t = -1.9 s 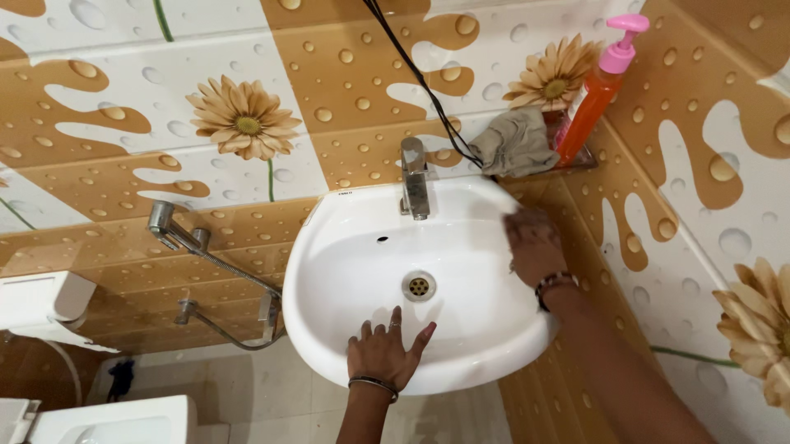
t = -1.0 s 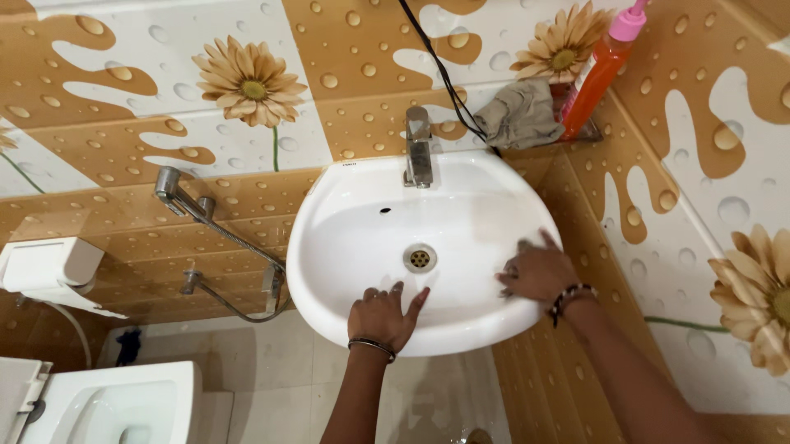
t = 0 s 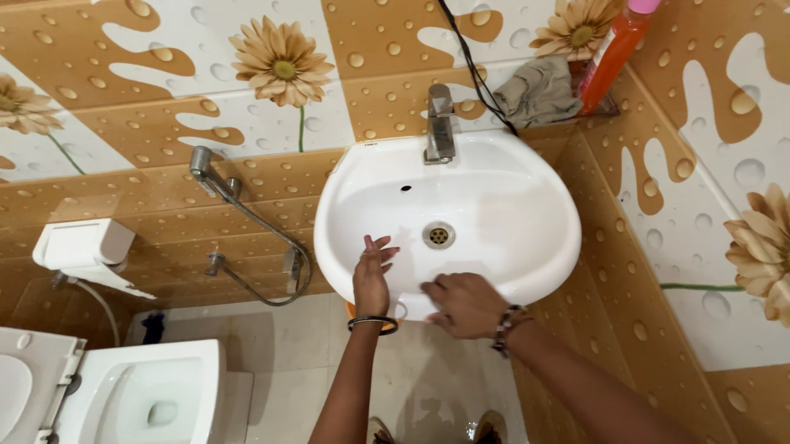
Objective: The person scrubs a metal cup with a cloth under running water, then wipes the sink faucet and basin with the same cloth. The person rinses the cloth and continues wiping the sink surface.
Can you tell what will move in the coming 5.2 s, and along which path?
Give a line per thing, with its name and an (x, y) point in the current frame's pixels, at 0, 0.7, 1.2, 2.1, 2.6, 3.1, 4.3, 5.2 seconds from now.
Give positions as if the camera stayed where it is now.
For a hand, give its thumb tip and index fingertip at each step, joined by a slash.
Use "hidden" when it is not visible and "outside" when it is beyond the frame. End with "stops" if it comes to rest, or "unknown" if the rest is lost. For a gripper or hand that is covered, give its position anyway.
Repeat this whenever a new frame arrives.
small grey-brown wiping cloth: (437, 294) (359, 269) (344, 269) (336, 206) (371, 170) (360, 186) (361, 171) (345, 156)
left hand: (368, 242)/(391, 241) (292, 263)/(317, 253) (295, 264)/(307, 250) (315, 228)/(308, 222) (347, 225)/(321, 214) (352, 222)/(333, 218) (352, 218)/(333, 215) (342, 222)/(329, 218)
right hand: (432, 320)/(428, 288) (367, 297)/(358, 265) (346, 297)/(335, 261) (332, 242)/(314, 204) (369, 181)/(372, 156) (347, 212)/(344, 190) (356, 189)/(352, 181) (342, 179)/(340, 163)

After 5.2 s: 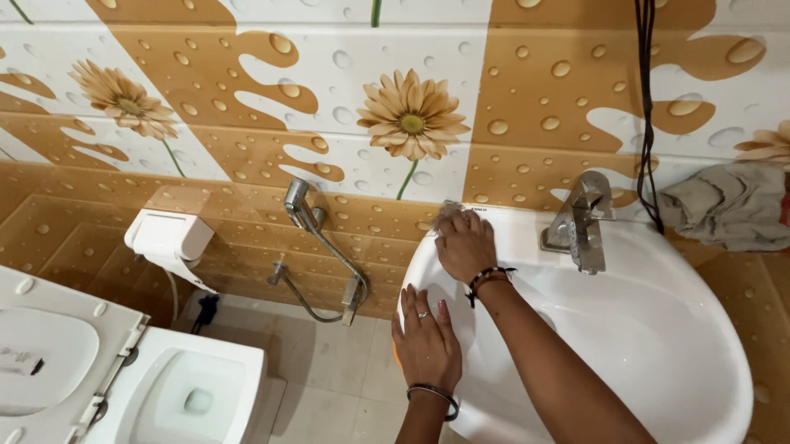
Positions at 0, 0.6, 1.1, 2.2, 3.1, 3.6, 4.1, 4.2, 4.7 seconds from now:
small grey-brown wiping cloth: (448, 216) (491, 238) (466, 247) (574, 285) (481, 356) (545, 372) (538, 314) (564, 332) (522, 310)
left hand: (440, 308)/(421, 291) (434, 305)/(415, 288) (438, 308)/(420, 293) (444, 308)/(425, 289) (457, 328)/(440, 303) (445, 326)/(435, 301) stops
right hand: (440, 241)/(441, 221) (493, 266)/(485, 231) (493, 276)/(451, 260) (618, 309)/(581, 304) (468, 396)/(463, 364) (538, 409)/(532, 373) (529, 344)/(519, 309) (547, 363)/(538, 327) (518, 343)/(505, 310)

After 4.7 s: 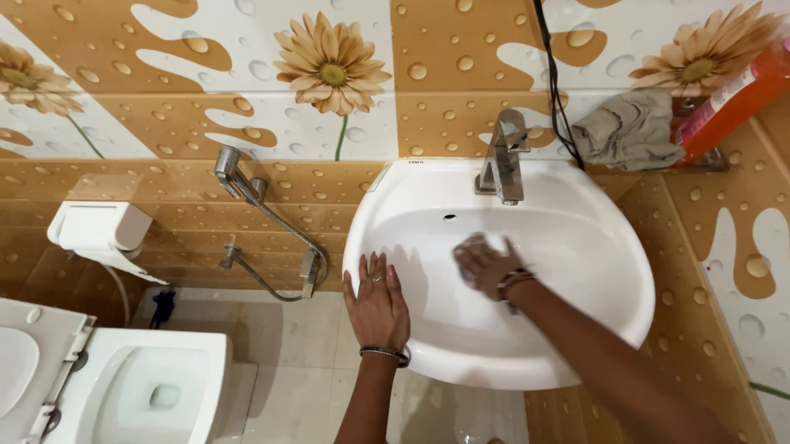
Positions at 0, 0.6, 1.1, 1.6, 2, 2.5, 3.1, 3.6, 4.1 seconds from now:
small grey-brown wiping cloth: (470, 252) (405, 266) (530, 308) (450, 321) (560, 296) (556, 289) (583, 294) (509, 308) (520, 253)
left hand: (391, 271)/(382, 254) (391, 273)/(381, 251) (389, 268)/(383, 252) (395, 265)/(390, 253) (400, 267)/(394, 256) (396, 272)/(389, 263) (460, 297)/(433, 277) stops
right hand: (469, 282)/(455, 255) (382, 307)/(380, 268) (517, 335)/(513, 313) (449, 331)/(438, 322) (551, 320)/(572, 332) (544, 317)/(541, 289) (569, 321)/(564, 304) (511, 334)/(505, 305) (532, 284)/(501, 269)

